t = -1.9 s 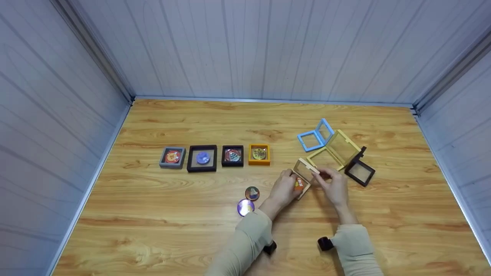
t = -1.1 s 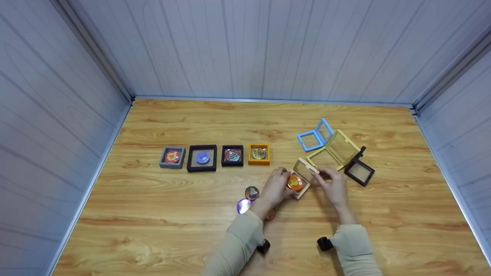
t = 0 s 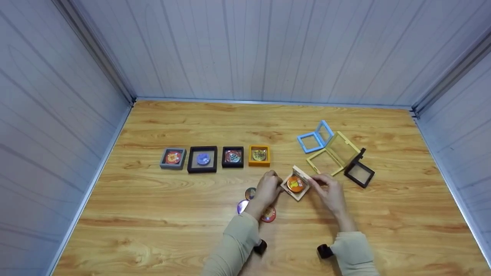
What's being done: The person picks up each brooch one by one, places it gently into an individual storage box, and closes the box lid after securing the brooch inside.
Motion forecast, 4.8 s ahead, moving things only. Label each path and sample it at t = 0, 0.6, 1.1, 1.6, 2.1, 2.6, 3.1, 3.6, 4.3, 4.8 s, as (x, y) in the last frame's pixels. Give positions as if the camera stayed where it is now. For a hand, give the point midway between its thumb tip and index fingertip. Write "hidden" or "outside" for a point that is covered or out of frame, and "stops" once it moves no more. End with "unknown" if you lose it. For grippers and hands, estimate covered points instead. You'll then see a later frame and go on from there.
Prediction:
small beige storage box: (297, 183) (296, 183) (296, 183) (296, 183) (297, 184) (296, 184) (288, 181) (277, 179) (262, 177) (249, 178)
orange round brooch: (295, 184) (295, 184) (295, 184) (295, 184) (295, 184) (295, 184) (287, 181) (277, 179) (261, 177) (249, 178)
large pale yellow storage box: (334, 156) (334, 156) (334, 156) (334, 156) (334, 156) (334, 156) (334, 156) (332, 156) (321, 170) (313, 179)
left hand: (281, 185) (281, 186) (282, 185) (281, 180) (287, 186) (286, 184) (279, 183) (269, 182) (254, 183) (244, 182)
right hand: (307, 178) (296, 190) (294, 194) (294, 194) (302, 187) (335, 161) (352, 148) (352, 150) (341, 161) (335, 171)

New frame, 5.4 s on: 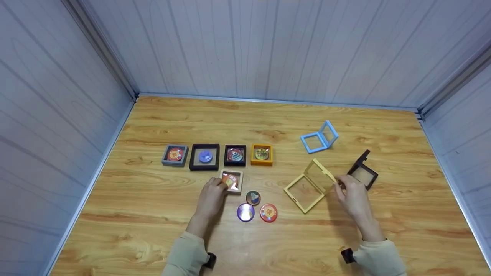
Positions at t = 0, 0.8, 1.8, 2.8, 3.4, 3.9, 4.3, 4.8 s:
small beige storage box: (231, 182) (202, 187) (172, 187) (167, 187) stops
orange round brooch: (230, 182) (202, 186) (172, 186) (167, 186) stops
large pale yellow storage box: (311, 186) (305, 190) (301, 193) stops
left hand: (225, 187) (197, 193) (164, 193) (201, 187) (239, 194) (251, 195) (253, 194) (255, 194)
right hand: (332, 179) (327, 184) (322, 187) stops

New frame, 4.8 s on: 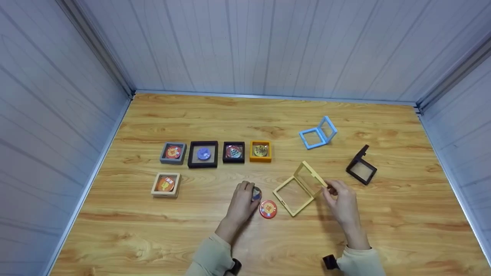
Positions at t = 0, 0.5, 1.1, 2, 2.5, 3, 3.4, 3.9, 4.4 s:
dark teal round brooch: (255, 194) (272, 192) (289, 193) (295, 194) stops
left hand: (255, 191) (272, 189) (288, 191) (295, 192) (287, 189) (274, 192) stops
right hand: (321, 183) (320, 183) (321, 183) (320, 184) (320, 184) (318, 186) (308, 192) (295, 203) (291, 210)

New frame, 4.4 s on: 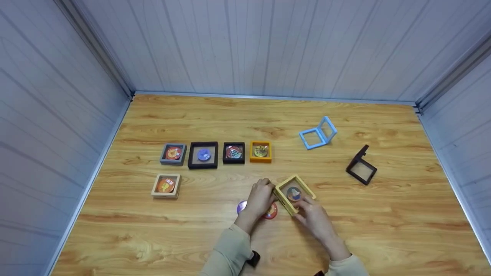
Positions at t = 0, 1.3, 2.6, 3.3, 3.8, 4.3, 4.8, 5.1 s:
large pale yellow storage box: (295, 194) (295, 194) (286, 188) (273, 183) (261, 181) (242, 183) (225, 187) (217, 187)
dark teal round brooch: (294, 194) (294, 194) (285, 187) (272, 182) (260, 181) (242, 183) (225, 186) (217, 186)
dark brown storage box: (361, 167) (361, 167) (361, 167) (361, 168) (360, 173) (355, 178) (347, 184) (341, 188)
left hand: (274, 193) (281, 193) (271, 191) (260, 187) (249, 188) (232, 191) (215, 196) (207, 196)
right hand: (291, 210) (303, 198) (363, 150) (361, 150) (362, 153) (361, 161) (358, 170) (353, 176)

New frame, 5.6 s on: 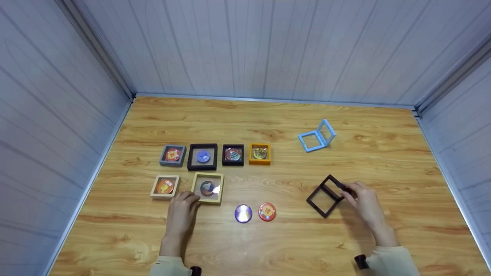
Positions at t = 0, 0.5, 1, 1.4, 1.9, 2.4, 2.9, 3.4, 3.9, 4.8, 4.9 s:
dark brown storage box: (326, 196) (317, 200) (310, 202) (307, 203) (306, 204) (305, 206) stops
purple round brooch: (243, 213) (243, 213) (243, 213) (243, 213) (243, 213) (243, 213) (244, 213) (245, 213) (249, 212) (282, 211) (286, 211)
left hand: (197, 199) (192, 199) (188, 199) (189, 198) (215, 199) (239, 210) (244, 211) (245, 211) (250, 210) (282, 209) (286, 209)
right hand: (339, 187) (329, 194) (323, 195) (321, 197) (319, 200) (317, 202) stops

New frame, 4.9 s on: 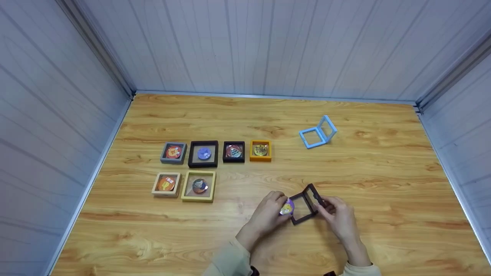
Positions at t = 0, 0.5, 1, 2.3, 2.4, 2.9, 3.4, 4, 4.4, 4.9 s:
purple round brooch: (287, 207) (298, 205) stops
left hand: (287, 205) (298, 204) (299, 204) (293, 202) (291, 203) (287, 205) (286, 204) (286, 205) (286, 206) (288, 201)
right hand: (316, 201) (315, 201) (316, 201) (316, 202) (317, 201) (317, 202) (305, 208) (294, 215) stops

